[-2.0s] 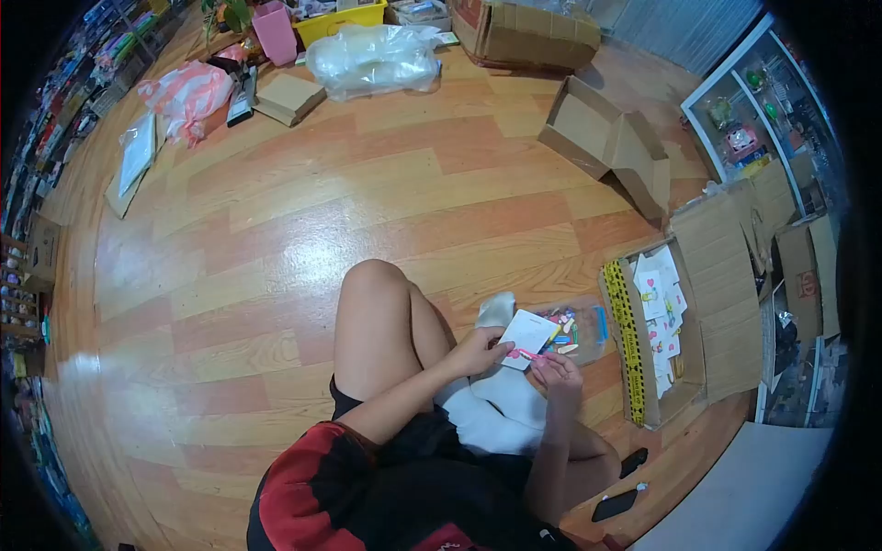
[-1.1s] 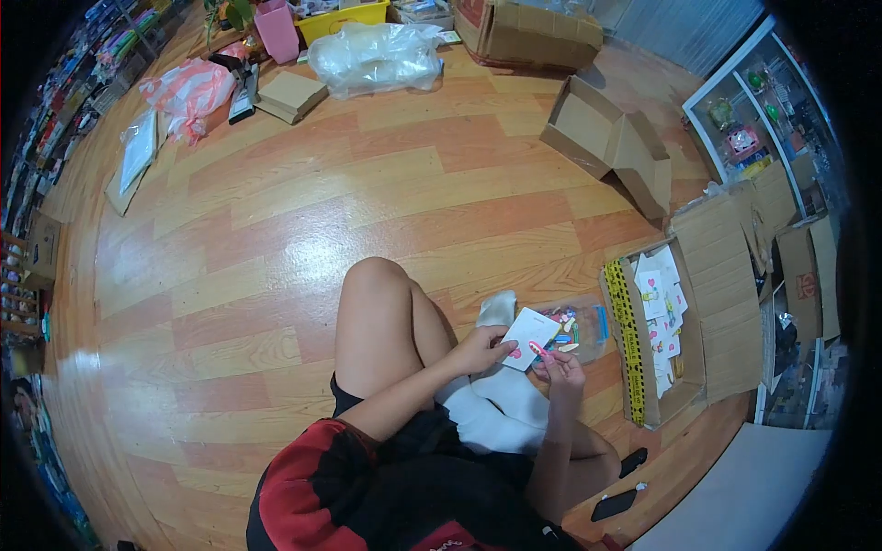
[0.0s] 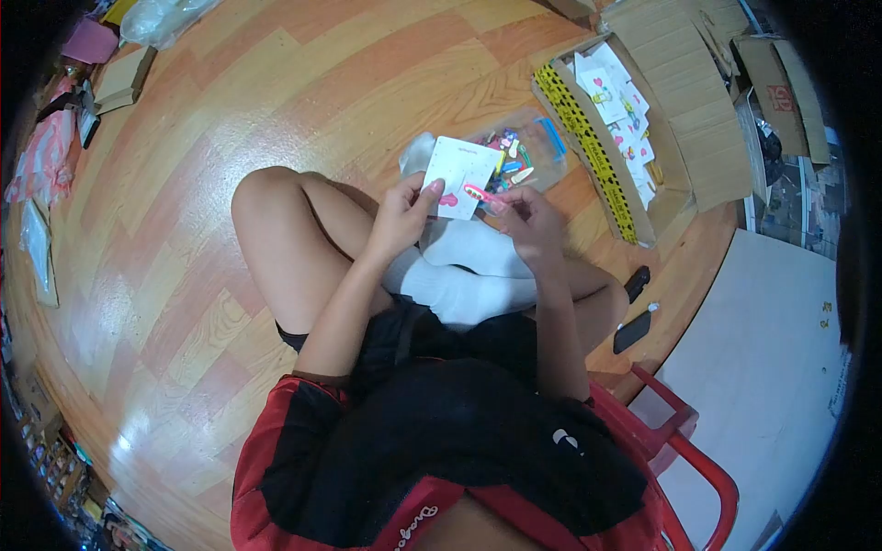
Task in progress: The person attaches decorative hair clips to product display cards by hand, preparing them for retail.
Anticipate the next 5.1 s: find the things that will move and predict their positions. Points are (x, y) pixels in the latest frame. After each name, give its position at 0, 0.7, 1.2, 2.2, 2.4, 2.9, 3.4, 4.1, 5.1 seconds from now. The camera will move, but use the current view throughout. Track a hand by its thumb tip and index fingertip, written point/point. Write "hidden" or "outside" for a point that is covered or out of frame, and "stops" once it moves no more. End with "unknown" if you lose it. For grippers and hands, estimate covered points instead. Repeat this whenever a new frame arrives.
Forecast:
white display card with pink heart: (458, 176) (455, 178) (457, 194) (459, 200) (463, 203) (464, 203) (467, 209) stops
pink hair clip: (481, 194) (494, 195) (491, 213) (490, 219) (490, 219) (477, 210) (476, 213) stops
left hand: (440, 182)/(446, 193) (444, 188)/(452, 183) (447, 197)/(454, 187) (451, 204)/(458, 197) (453, 206)/(461, 196) (455, 211)/(459, 202) (455, 217)/(462, 212) stops
right hand: (496, 204)/(499, 204) (510, 207)/(513, 208) (506, 225)/(513, 225) (508, 233)/(519, 228) (509, 230)/(520, 227) (495, 220)/(500, 218) (491, 221)/(495, 219) (493, 234)/(490, 239) (494, 232)/(509, 228)

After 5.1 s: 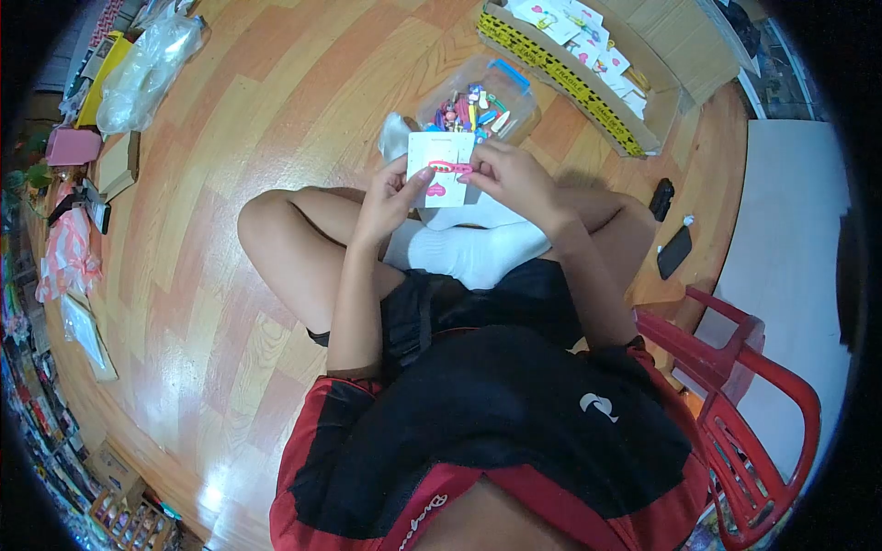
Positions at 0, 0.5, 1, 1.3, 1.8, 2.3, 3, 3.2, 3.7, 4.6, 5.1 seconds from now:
white display card with pink heart: (440, 168) (444, 174) (446, 174) (448, 177) (449, 183) (446, 182) (480, 158) (492, 153) (489, 153) hidden hidden
pink hair clip: (449, 168) (455, 174) (456, 173) (456, 174) (455, 179) (453, 179) (490, 162) (501, 155) (498, 157) hidden hidden
left hand: (429, 170)/(435, 162) (435, 178)/(442, 169) (435, 180)/(442, 169) (436, 179)/(444, 168) (436, 186)/(444, 174) (435, 179)/(443, 171) (512, 177)/(509, 175) (535, 177)/(533, 171) (543, 177)/(540, 175) (607, 55)/(587, 64) (557, 222)/(561, 212)
right hand: (469, 176)/(483, 167) (470, 186)/(482, 171) (469, 181)/(477, 186) (470, 184)/(468, 189) (474, 189)/(465, 190) (468, 201)/(467, 208) (526, 179)/(517, 191) (552, 172)/(535, 174) (550, 177)/(535, 184) (599, 130)/(585, 137) (611, 130)/(598, 131)

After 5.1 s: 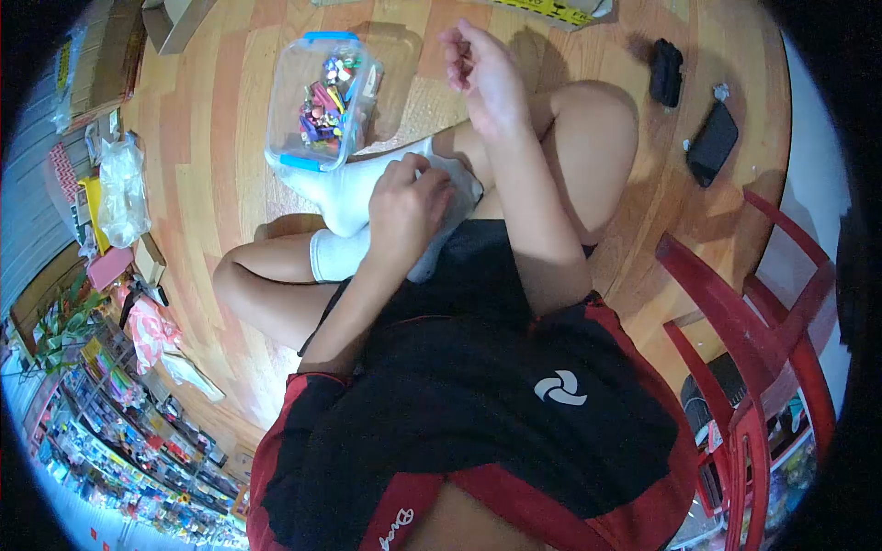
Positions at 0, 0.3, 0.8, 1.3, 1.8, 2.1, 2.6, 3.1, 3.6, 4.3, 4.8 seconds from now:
left hand: (444, 193)/(441, 181) (448, 197)/(448, 183) (437, 206)/(434, 196) (419, 198)/(413, 199) (406, 140)/(398, 135) (405, 143)/(393, 138) (400, 139)/(404, 140) (322, 191)/(345, 165) (347, 205)/(364, 183) (376, 153)/(381, 139) (376, 158)/(384, 147)
right hand: (462, 26)/(444, 41) (472, 27)/(457, 38) (471, 31)/(455, 42) (468, 32)/(455, 43) (481, 24)/(468, 32) outside outside (355, 172)/(356, 168) (369, 190)/(366, 188) outside outside

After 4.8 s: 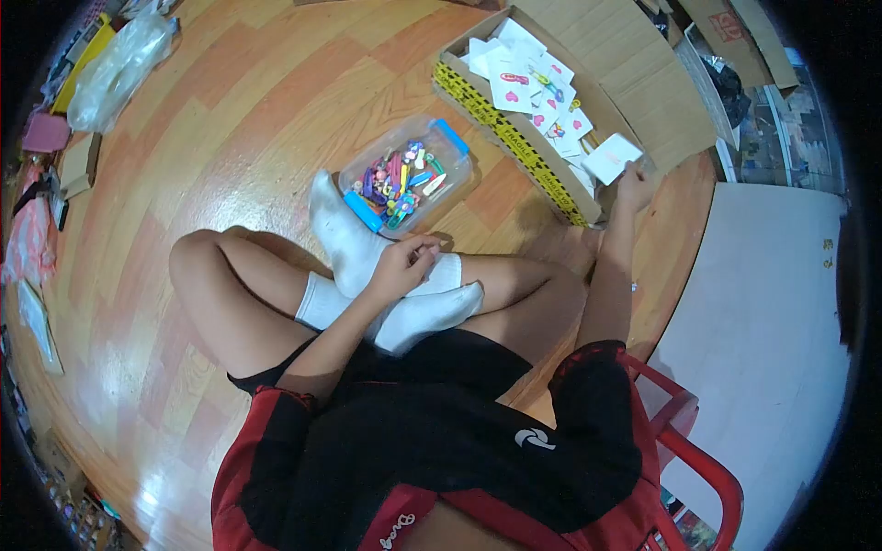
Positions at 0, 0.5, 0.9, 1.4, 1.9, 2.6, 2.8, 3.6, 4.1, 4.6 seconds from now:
white display card with pink heart: hidden hidden hidden hidden (594, 171) (539, 186) (417, 237) (477, 215) (355, 216) (283, 179)
thin stack of white heart cards: hidden hidden hidden hidden hidden hidden hidden (292, 192) (254, 188) (254, 188)
white display card with small clip: (612, 158) (565, 105) (556, 98) (556, 98) (556, 98) (556, 98) (556, 98) hidden hidden hidden
left hand: (433, 251)/(437, 245) (425, 251)/(430, 246) (427, 247)/(429, 242) (434, 247)/(433, 245) (430, 248)/(429, 246) (437, 247)/(445, 242) (395, 237)/(416, 226) (263, 197)/(255, 184) (375, 224)/(340, 188) (270, 188)/(283, 174)
right hand: (625, 162)/(626, 170) (572, 108)/(581, 103) (591, 152)/(593, 151) (585, 159)/(597, 173) (602, 176)/(607, 185) (557, 217)/(560, 209) (405, 297)/(407, 280) (490, 247)/(492, 238) (379, 259)/(386, 232) (413, 173)/(401, 161)

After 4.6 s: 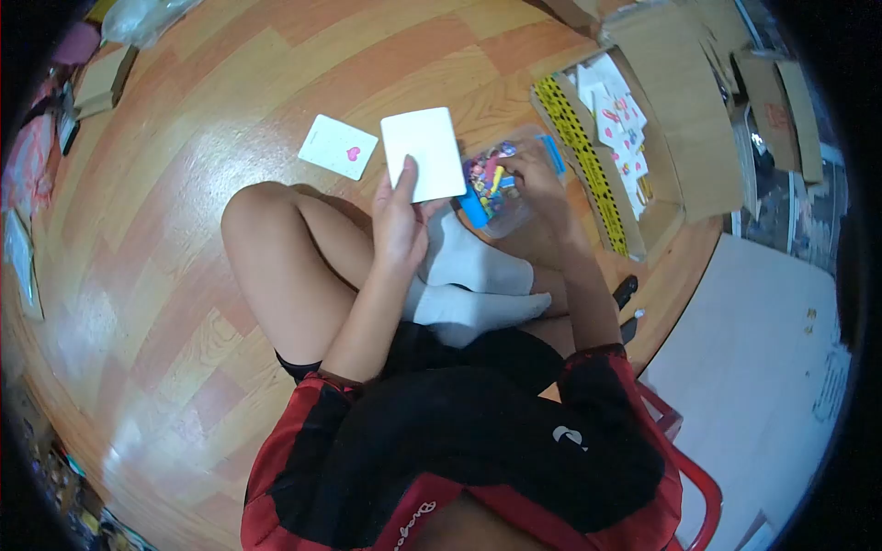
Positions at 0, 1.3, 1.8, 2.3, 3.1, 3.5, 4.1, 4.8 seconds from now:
white display card with pink heart: (423, 154) (486, 222) (492, 225) (484, 259) (484, 250) (480, 235) (493, 248) (493, 239)
yellow hair clip with red and blue decoration: hidden (541, 253) (529, 245) (527, 239) (531, 233) (521, 265) (512, 270) (503, 259)
left hand: (409, 161)/(418, 148) (502, 240)/(511, 201) (508, 236)/(513, 220) (517, 252)/(520, 250) (515, 248)/(516, 236) (505, 230)/(504, 213) (514, 242)/(518, 217) (514, 242)/(515, 232)
right hand: (511, 178)/(502, 162) (557, 288)/(568, 278) (546, 280)/(546, 266) (547, 282)/(552, 266) (555, 265)/(545, 281) (549, 294)/(543, 310) (535, 297)/(529, 303) (525, 283)/(520, 291)

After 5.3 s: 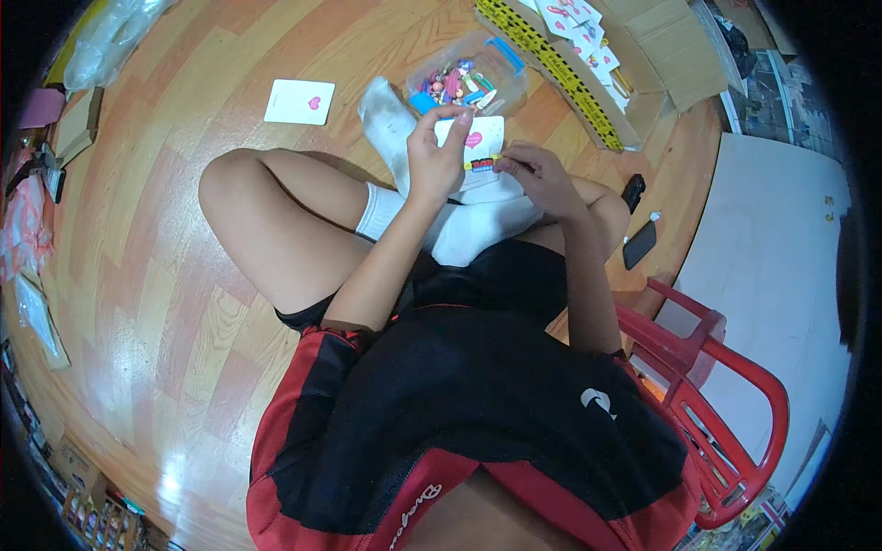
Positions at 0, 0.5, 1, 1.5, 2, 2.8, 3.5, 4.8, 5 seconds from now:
white display card with pink heart: (471, 154) (469, 154) (467, 151) (590, 35) stops
yellow hair clip with red and blue decoration: (481, 164) (477, 164) (479, 155) (545, 83) (592, 36) stops
thin stack of white heart cards: (299, 102) (299, 102) (299, 102) (299, 102) (299, 102) (303, 83) (322, 79) (320, 74) (372, 70)
left hand: (467, 117)/(468, 115) (464, 114)/(465, 113) (450, 109)/(456, 104) (380, 97)/(388, 90) (311, 105)/(282, 121) (287, 104)/(289, 109) (363, 80)/(325, 54) (290, 87)/(290, 80) (338, 64)/(338, 59)
right hand: (501, 165)/(498, 169) (498, 166)/(500, 166) (502, 172)/(501, 173) (564, 66)/(555, 76) (623, 97)/(624, 99) (602, 77)/(607, 70) (619, 87)/(630, 70) (635, 93)/(631, 93) (577, 78)/(572, 76)

